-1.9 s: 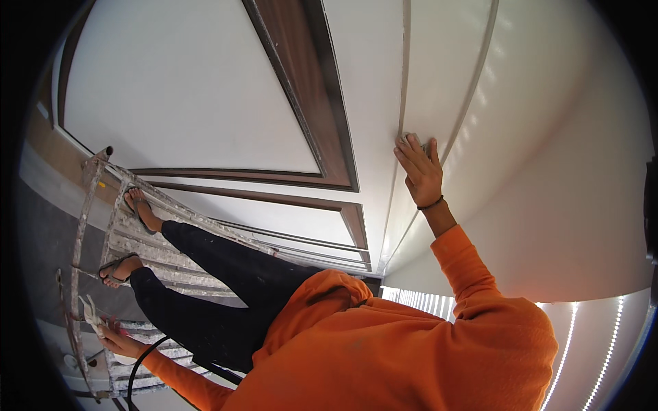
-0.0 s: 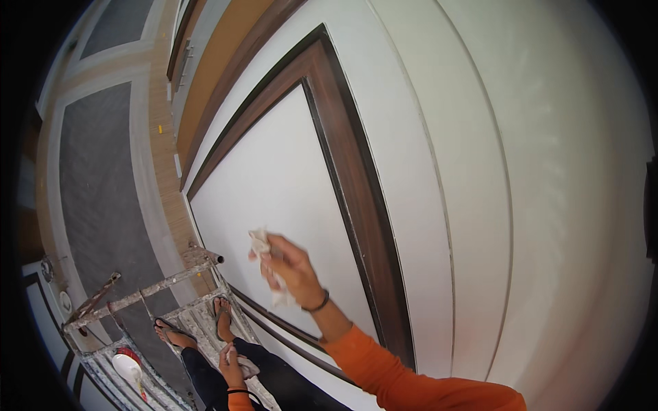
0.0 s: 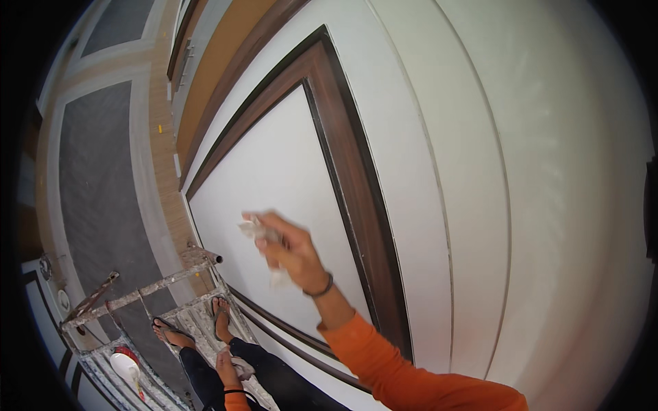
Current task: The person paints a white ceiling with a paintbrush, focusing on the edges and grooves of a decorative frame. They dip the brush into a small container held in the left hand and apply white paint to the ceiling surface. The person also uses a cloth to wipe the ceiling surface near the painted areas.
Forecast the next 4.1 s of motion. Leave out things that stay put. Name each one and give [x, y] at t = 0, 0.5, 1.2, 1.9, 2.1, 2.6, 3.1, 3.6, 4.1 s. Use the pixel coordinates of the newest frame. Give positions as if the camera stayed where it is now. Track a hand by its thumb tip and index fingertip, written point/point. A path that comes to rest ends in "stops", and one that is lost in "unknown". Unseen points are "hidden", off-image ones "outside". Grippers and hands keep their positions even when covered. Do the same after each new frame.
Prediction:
small white rag: [259, 232] outside outside outside outside [383, 6] [383, 3] [411, 79] [394, 59]
larger grey-white cloth: [241, 367] [231, 362] [231, 361] [224, 364] [224, 363] [216, 365] [209, 364] [204, 361] [200, 362]
left hand: [226, 352]/[228, 347] [214, 352]/[219, 348] [214, 350]/[219, 347] [206, 356]/[212, 351] [205, 354]/[211, 349] [197, 357]/[204, 350] [191, 356]/[198, 349] [184, 352]/[191, 345] [180, 352]/[187, 345]
right hand: [259, 238]/[247, 213] outside outside outside outside [401, 5]/[387, 8] [401, 1]/[387, 4] [436, 85]/[417, 79] [420, 63]/[404, 60]

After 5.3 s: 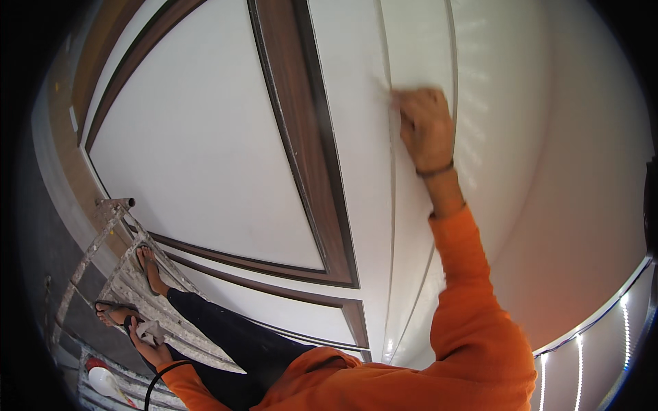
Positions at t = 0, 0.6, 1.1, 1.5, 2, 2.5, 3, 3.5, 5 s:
small white rag: [387, 95] [390, 121] [393, 189] [391, 239] [386, 268] [245, 286] [348, 234] [417, 198] [392, 270]
larger grey-white cloth: [150, 332] [148, 328] [143, 320] [140, 321] [150, 325] [245, 319] [219, 323] [172, 324] [163, 322]
left hand: [128, 327]/[132, 315] [127, 324]/[130, 311] [124, 314]/[127, 302] [122, 314]/[126, 302] [134, 310]/[142, 305] [248, 300]/[246, 294] [205, 294]/[204, 285] [156, 311]/[158, 306] [147, 306]/[151, 299]
right hand: [406, 114]/[397, 107] [403, 140]/[397, 137] [404, 208]/[398, 207] [401, 251]/[393, 251] [394, 276]/[390, 277] [269, 279]/[258, 268] [360, 236]/[357, 227] [415, 210]/[407, 194] [398, 276]/[391, 268]

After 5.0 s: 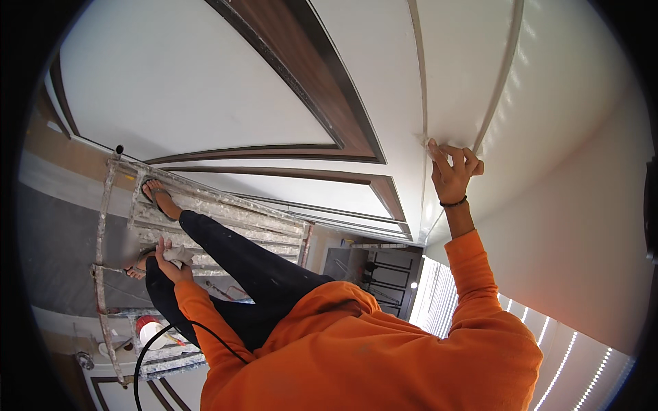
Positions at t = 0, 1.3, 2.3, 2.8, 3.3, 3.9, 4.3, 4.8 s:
small white rag: [428, 144] [419, 212] [438, 219] [212, 223] [191, 227] [141, 222] [120, 252] [105, 295]
larger grey-white cloth: [177, 255] [173, 255] [171, 259] [192, 242] [181, 245] [162, 250] [154, 286] [153, 328]
left hand: [157, 247]/[160, 236] [156, 244]/[160, 234] [153, 254]/[155, 242] [176, 234]/[187, 227] [188, 229]/[185, 224] [150, 252]/[163, 244] [131, 292]/[129, 279] [119, 336]/[113, 325]
right hand: [437, 152]/[427, 141] [417, 216]/[423, 204] [430, 219]/[434, 216] [215, 225]/[203, 207] [191, 254]/[181, 249] [140, 217]/[140, 219] [96, 204]/[107, 213] [85, 264]/[77, 260]

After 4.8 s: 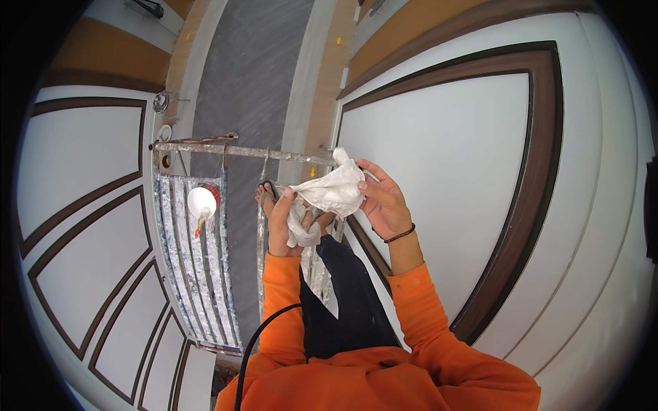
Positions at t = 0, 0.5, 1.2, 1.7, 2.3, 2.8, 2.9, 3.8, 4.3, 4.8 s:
small white rag: [334, 188] [334, 191] [346, 200] [334, 187] [340, 215] [360, 201] [364, 198] hidden hidden [366, 187]
larger grey-white cloth: [301, 228] [296, 216] [315, 226] [320, 211] [310, 199] [294, 206] [289, 204] [330, 202] [336, 218] [300, 206]
left hand: [291, 190]/[298, 186] [304, 206]/[291, 187] [306, 206]/[315, 186] [303, 200]/[311, 192] [287, 198]/[289, 192] [250, 193]/[259, 184] [255, 192]/[265, 182] [373, 276]/[385, 254] [312, 214]/[306, 206] [298, 222]/[292, 218]
right hand: [366, 177]/[360, 165] [358, 186]/[358, 168] [357, 193]/[352, 174] [334, 200]/[334, 201] [344, 190]/[344, 201] [356, 194]/[359, 182] [353, 195]/[358, 179] [365, 180]/[333, 173] [342, 202]/[320, 193] [356, 202]/[361, 176]

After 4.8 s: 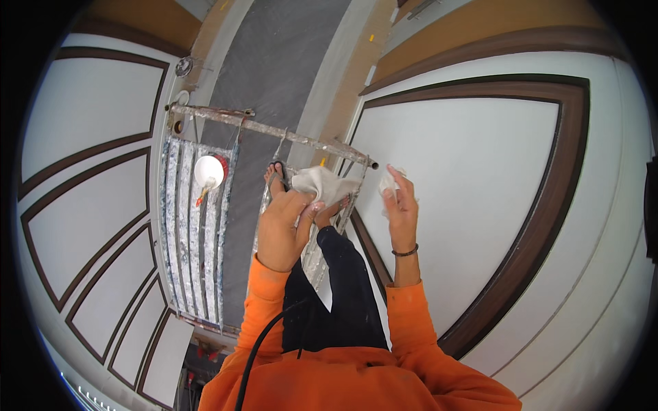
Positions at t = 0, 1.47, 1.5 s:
small white rag: [390, 181] [244, 177] [245, 170]
larger grey-white cloth: [323, 187] [270, 195] [273, 191]
left hand: [318, 203]/[312, 199] [241, 182]/[267, 176] [240, 179]/[266, 172]
right hand: [378, 194]/[387, 170] [292, 182]/[280, 173] [294, 181]/[281, 171]

